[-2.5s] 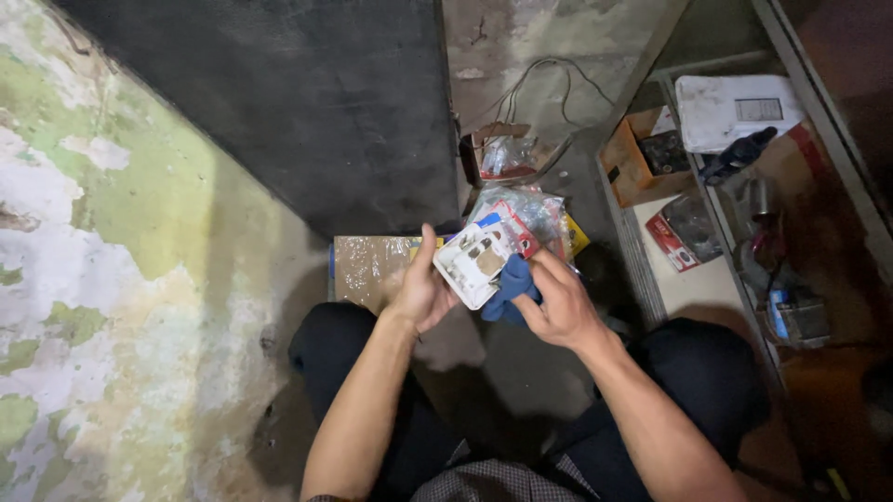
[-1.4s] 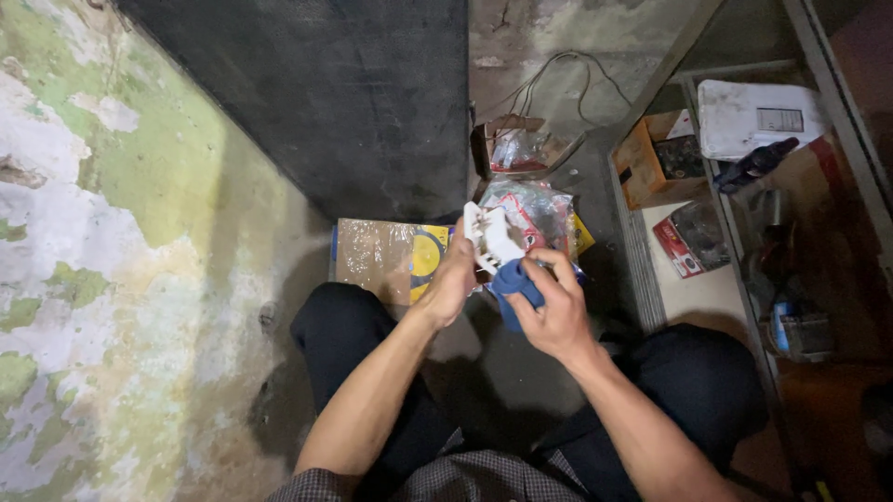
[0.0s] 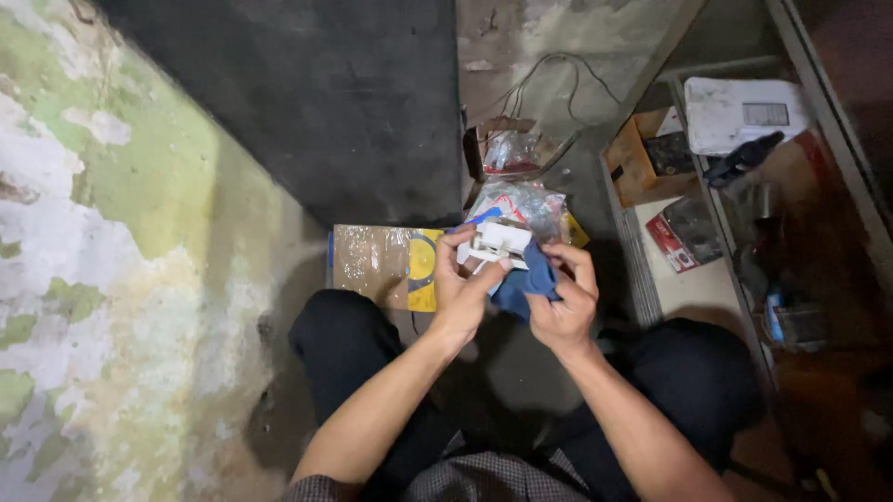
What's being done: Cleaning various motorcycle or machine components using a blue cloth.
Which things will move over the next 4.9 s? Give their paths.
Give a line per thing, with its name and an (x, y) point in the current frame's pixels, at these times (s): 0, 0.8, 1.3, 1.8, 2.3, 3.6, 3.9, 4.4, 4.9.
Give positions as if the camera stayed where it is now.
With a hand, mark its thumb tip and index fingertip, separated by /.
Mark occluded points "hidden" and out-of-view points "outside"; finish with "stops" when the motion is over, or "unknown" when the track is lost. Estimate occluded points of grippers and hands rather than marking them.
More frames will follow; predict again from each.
white plastic electrical socket: (497, 248) (498, 252) (502, 257) (486, 253) (481, 253) (491, 270) (490, 291) (493, 278) (488, 259)
blue cloth: (523, 283) (538, 274) (540, 280) (520, 275) (520, 283) (536, 274) (537, 307) (539, 305) (529, 298)
left hand: (503, 266)/(474, 237) (494, 272)/(472, 238) (501, 280)/(478, 237) (498, 275)/(478, 234) (475, 259)/(480, 235) (477, 275)/(488, 242) (472, 278)/(492, 268) (455, 250)/(497, 255) (441, 236)/(497, 227)
right hand: (527, 279)/(533, 261) (536, 282)/(538, 259) (545, 279)/(539, 262) (527, 284)/(528, 263) (523, 284)/(529, 264) (535, 272)/(543, 240) (525, 307)/(523, 263) (529, 293)/(525, 260) (534, 277)/(543, 251)

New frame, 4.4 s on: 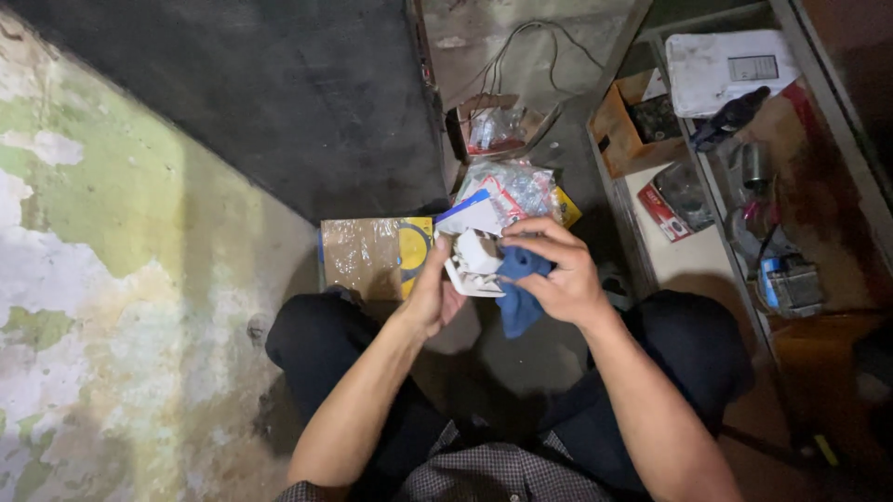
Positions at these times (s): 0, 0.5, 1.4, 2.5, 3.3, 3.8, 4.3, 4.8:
white plastic electrical socket: (476, 261) (467, 243) (468, 246) (479, 249) (470, 248) (470, 251) (468, 258) (472, 276)
blue cloth: (520, 289) (512, 280) (514, 274) (509, 271) (508, 280) (505, 281) (498, 291) (514, 291)
left hand: (433, 235)/(479, 236) (414, 223)/(475, 209) (430, 233)/(450, 217) (447, 230)/(465, 218) (435, 231)/(451, 218) (430, 231)/(449, 219) (439, 229)/(459, 221) (450, 235)/(469, 230)
right hand: (510, 277)/(503, 242) (515, 258)/(525, 230) (528, 248)/(516, 254) (514, 250)/(519, 229) (504, 259)/(518, 234) (519, 249)/(510, 235) (515, 256)/(501, 246) (506, 259)/(492, 258)

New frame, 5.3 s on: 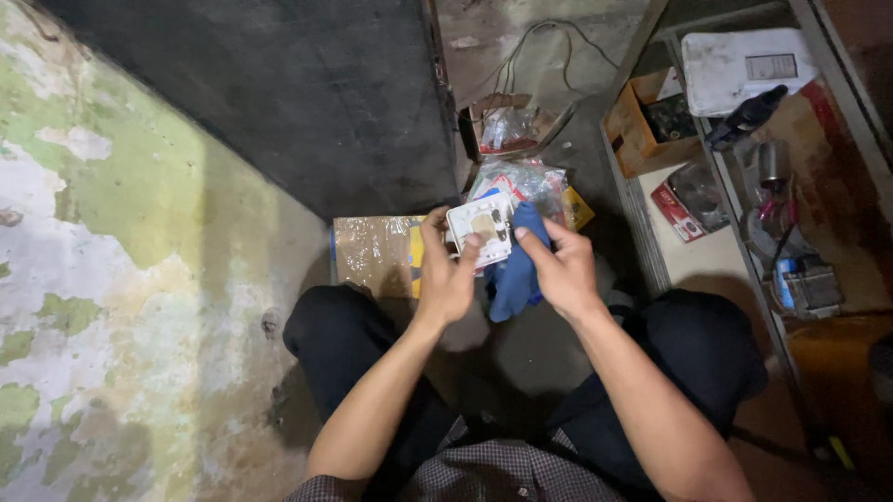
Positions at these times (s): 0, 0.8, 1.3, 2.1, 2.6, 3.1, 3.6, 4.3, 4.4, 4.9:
white plastic electrical socket: (481, 230) (486, 243) (491, 254) (483, 248) (499, 247) (481, 242) (482, 251) (509, 255) (495, 245) (498, 275)
blue cloth: (518, 265) (528, 254) (527, 262) (514, 269) (544, 262) (522, 272) (524, 274) (541, 251) (517, 268) (517, 264)
left hand: (462, 227)/(445, 212) (488, 255)/(460, 211) (473, 252)/(465, 218) (471, 253)/(449, 216) (497, 271)/(474, 217) (486, 258)/(462, 218) (491, 281)/(487, 234) (484, 258)/(501, 233) (475, 247)/(495, 227) (487, 257)/(502, 242)
right hand: (517, 237)/(514, 226) (532, 230)/(547, 213) (539, 237)/(536, 217) (510, 257)/(521, 234) (561, 226)/(560, 210) (543, 238)/(534, 221) (528, 247)/(529, 225) (551, 227)/(552, 213) (532, 244)/(537, 227) (518, 255)/(524, 232)

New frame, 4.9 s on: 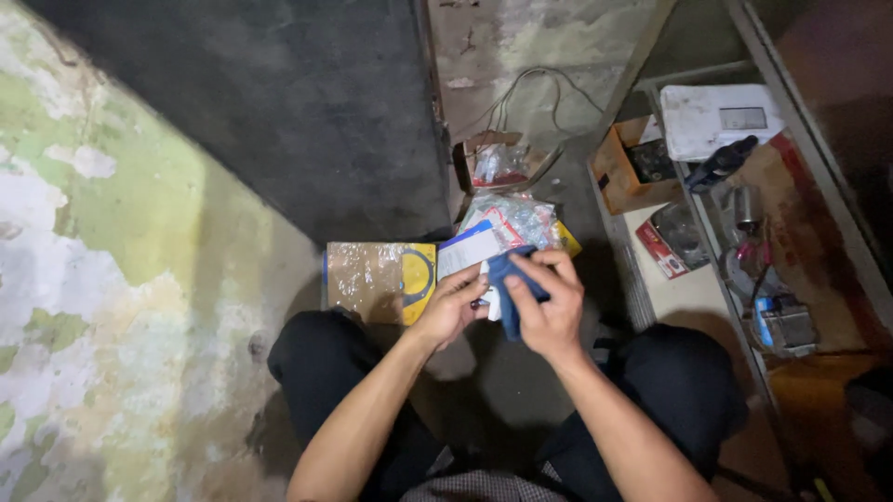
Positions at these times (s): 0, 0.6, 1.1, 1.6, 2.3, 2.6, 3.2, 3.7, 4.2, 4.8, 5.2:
white plastic electrical socket: (493, 294) (491, 295) (485, 273) (482, 237) (480, 257) (455, 242) (494, 251) (473, 253) (473, 283) stops
blue cloth: (512, 283) (515, 289) (508, 300) (498, 307) (513, 279) (490, 301) (515, 291) (489, 273) (493, 285) (508, 300) (506, 300)
left hand: (482, 277)/(497, 262) (481, 294)/(487, 267) (466, 279)/(478, 251) (481, 260)/(462, 225) (492, 274)/(460, 254) (466, 257)/(444, 246) (471, 274)/(471, 231) (438, 264)/(457, 240) (452, 271)/(470, 248) (457, 264)/(457, 256) (440, 261)/(457, 264)
right hand: (513, 274)/(518, 252) (526, 266)/(517, 256) (528, 257)/(505, 250) (513, 263)/(497, 258) (521, 252)/(523, 236) (498, 272)/(500, 259) (541, 248)/(525, 235) (487, 285)/(491, 263) (488, 278)/(493, 256) (515, 261)/(507, 253) (506, 269)/(507, 257)

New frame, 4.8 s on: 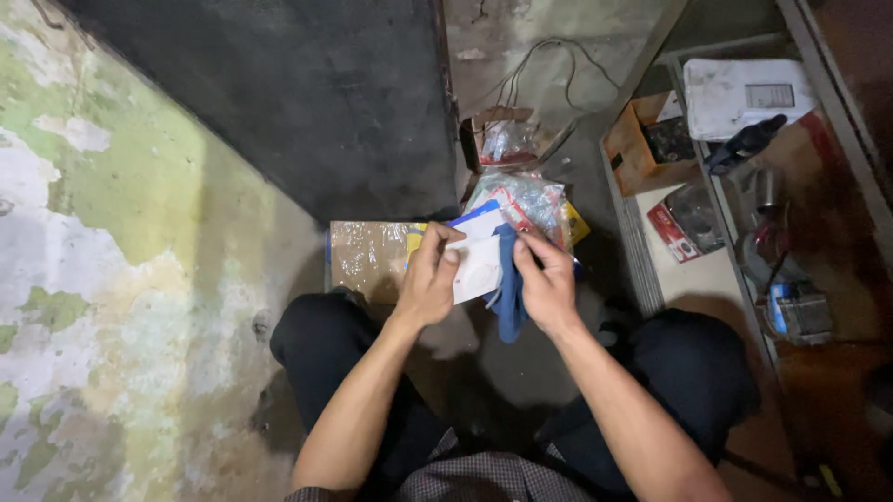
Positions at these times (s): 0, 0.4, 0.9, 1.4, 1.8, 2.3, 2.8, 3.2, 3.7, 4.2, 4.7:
white plastic electrical socket: (474, 269) (474, 272) (468, 264) (449, 246) (487, 256) (485, 248) (477, 230) (478, 231) (495, 262) (493, 255) (466, 234)
blue cloth: (508, 283) (506, 283) (502, 276) (493, 288) (515, 284) (514, 286) (510, 285) (510, 285) (531, 289) (523, 284) (511, 294)
left hand: (456, 244)/(457, 236) (439, 241)/(456, 245) (431, 234)/(450, 239) (404, 230)/(436, 231) (469, 286)/(470, 216) (489, 295)/(471, 208) (493, 280)/(462, 200) (501, 278)/(458, 203) (491, 304)/(484, 232) (500, 290)/(477, 209) (485, 270)/(453, 196)
right hand: (517, 244)/(509, 235) (507, 252)/(508, 240) (505, 250)/(509, 234) (492, 263)/(494, 246) (533, 240)/(523, 229) (528, 240)/(517, 229) (524, 242)/(520, 229) (522, 241)/(518, 226) (542, 238)/(523, 236) (528, 240)/(517, 226) (514, 246)/(506, 237)

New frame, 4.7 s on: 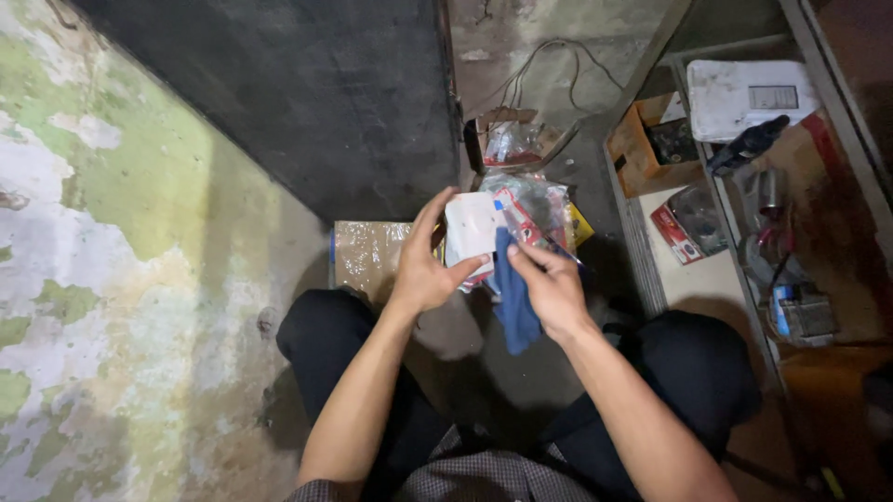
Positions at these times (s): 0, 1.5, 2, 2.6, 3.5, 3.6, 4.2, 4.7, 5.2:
white plastic electrical socket: (470, 231) (479, 243) (482, 243) (477, 255) (501, 273) (503, 277) (424, 227) (394, 220) (399, 228)
blue cloth: (513, 293) (521, 273) (542, 264) (534, 280) (555, 289) (569, 285) (556, 287) (662, 419) (748, 300)
left hand: (488, 268)/(458, 194) (494, 276)/(462, 213) (495, 278)/(474, 206) (479, 271)/(462, 215) (484, 284)/(513, 249) (487, 290)/(514, 255) (440, 258)/(430, 222) (420, 254)/(395, 190) (409, 266)/(394, 216)
right hand: (518, 245)/(509, 236) (520, 246)/(525, 233) (547, 240)/(547, 225) (527, 257)/(533, 242) (544, 286)/(546, 270) (557, 279)/(558, 267) (548, 289)/(555, 270) (502, 476)/(528, 455) (594, 360)/(586, 328)

